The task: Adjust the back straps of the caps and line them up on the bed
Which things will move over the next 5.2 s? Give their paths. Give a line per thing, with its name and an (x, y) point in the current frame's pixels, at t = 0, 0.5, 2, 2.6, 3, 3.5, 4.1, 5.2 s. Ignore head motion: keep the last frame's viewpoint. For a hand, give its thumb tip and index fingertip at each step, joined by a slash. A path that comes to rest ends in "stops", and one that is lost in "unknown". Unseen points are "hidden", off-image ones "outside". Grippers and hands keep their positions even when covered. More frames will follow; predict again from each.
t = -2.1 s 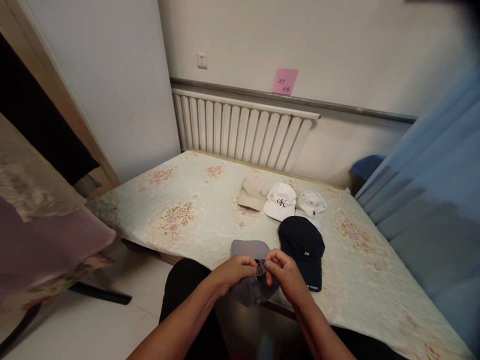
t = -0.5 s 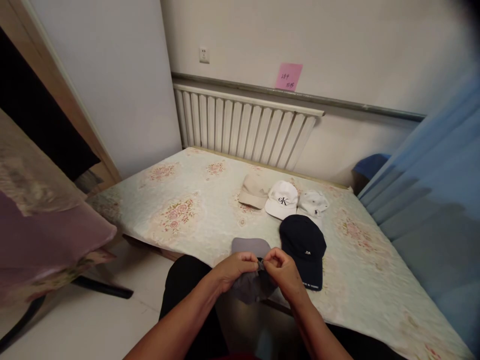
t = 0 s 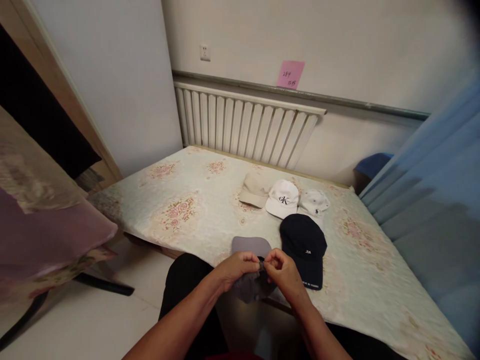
right hand: (265, 263)/(266, 264) (264, 264)/(264, 265) (265, 266)/(265, 267) (266, 267)/(263, 269) (268, 268)/(262, 273) (267, 267)/(264, 273) (266, 276)/(256, 273) (260, 274)/(254, 267)

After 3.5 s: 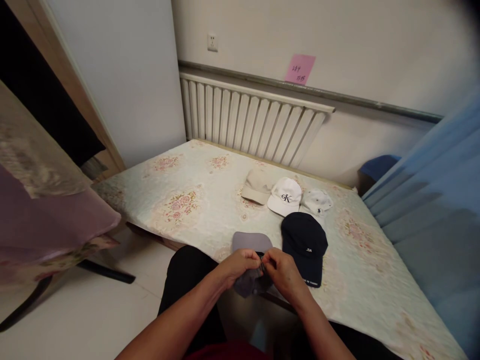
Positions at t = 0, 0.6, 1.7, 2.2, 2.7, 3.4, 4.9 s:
gray baseball cap: (253, 268) (251, 268) (252, 266) (252, 265) (250, 265) (253, 266) (263, 269)
left hand: (261, 265)/(261, 265) (259, 266)/(258, 266) (256, 264)/(255, 264) (247, 266)/(245, 269) (235, 256)/(233, 258) (254, 264)/(251, 261) (246, 239)/(248, 240)
right hand: (268, 262)/(265, 268) (267, 271)/(258, 267) (261, 268)/(256, 262) (262, 268)/(256, 263) (261, 274)/(251, 268) (281, 269)/(282, 261) (291, 247)/(290, 250)

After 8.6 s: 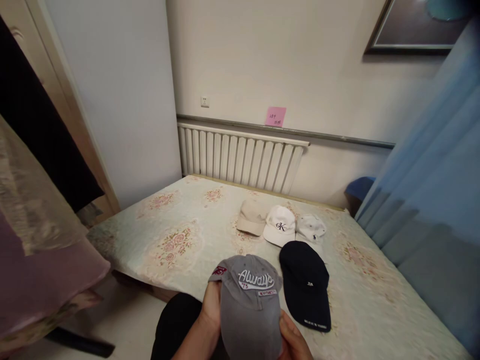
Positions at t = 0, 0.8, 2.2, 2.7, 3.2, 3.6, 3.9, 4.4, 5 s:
gray baseball cap: (250, 302) (257, 317) (255, 252) (257, 247) (258, 267) (258, 276) (256, 274) stops
left hand: (229, 266)/(240, 264) (236, 286)/(246, 276) (244, 229)/(249, 226) (248, 237)/(249, 240) (243, 258)/(245, 260) (237, 266)/(239, 269) (238, 257)/(238, 259) (240, 252)/(239, 255) (245, 246)/(248, 253)
right hand: (282, 319)/(271, 307) (299, 310)/(281, 301) (274, 246)/(275, 235) unknown

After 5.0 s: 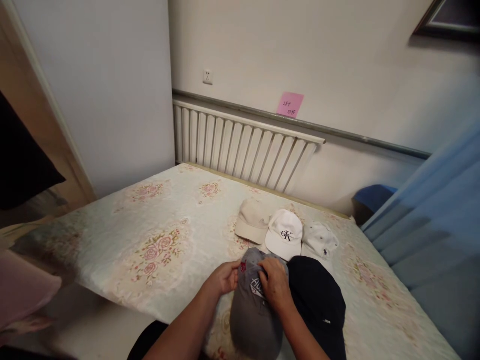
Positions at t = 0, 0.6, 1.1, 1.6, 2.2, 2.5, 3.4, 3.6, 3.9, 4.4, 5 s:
left hand: (245, 261)/(249, 269) (244, 259)/(251, 264) (244, 265)/(245, 265) (254, 266)/(257, 269) (255, 255)/(259, 254) (256, 258)/(256, 261) (253, 262)/(251, 265) (253, 267)/(252, 269) (258, 273)/(255, 273) (248, 245)/(249, 249) (244, 247)/(244, 251)
right hand: (264, 271)/(258, 268) (270, 273)/(267, 258) (282, 285)/(283, 282) (282, 281)/(280, 287) (293, 272)/(284, 262) (289, 274)/(280, 269) (286, 273)/(281, 275) (285, 273)/(280, 276) (284, 273)/(279, 277) (289, 278)/(284, 280) (288, 273)/(283, 273)

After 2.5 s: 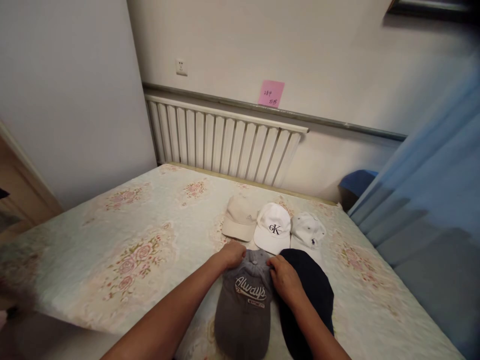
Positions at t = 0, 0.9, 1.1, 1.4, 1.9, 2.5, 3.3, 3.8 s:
left hand: (242, 258)/(243, 261) (240, 262)/(238, 266) (240, 267)/(240, 270) (245, 273)/(242, 274) (233, 245)/(234, 250) (230, 248)/(230, 252) (211, 317)/(211, 327) outside/(227, 357)
right hand: (276, 271)/(267, 267) (273, 270)/(268, 273) (272, 271)/(267, 274) (271, 271)/(266, 275) (276, 276)/(270, 279) (275, 271)/(270, 271) (273, 350)/(275, 357) (274, 354)/outside

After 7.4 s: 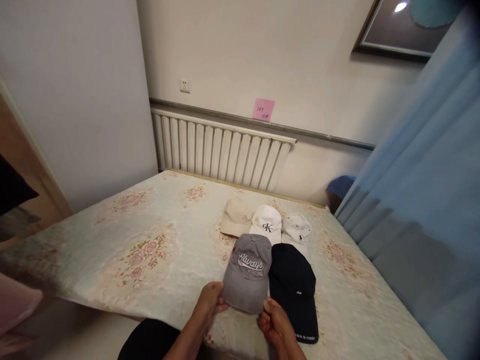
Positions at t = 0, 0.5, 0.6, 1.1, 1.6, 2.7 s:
gray baseball cap: (248, 272) (245, 275) (245, 276) (245, 276) (244, 277) (244, 281)
left hand: (227, 283)/(227, 289) (222, 291)/(221, 295) (221, 293)/(220, 296) (222, 298)/(219, 298) (225, 297)/(219, 301) unknown

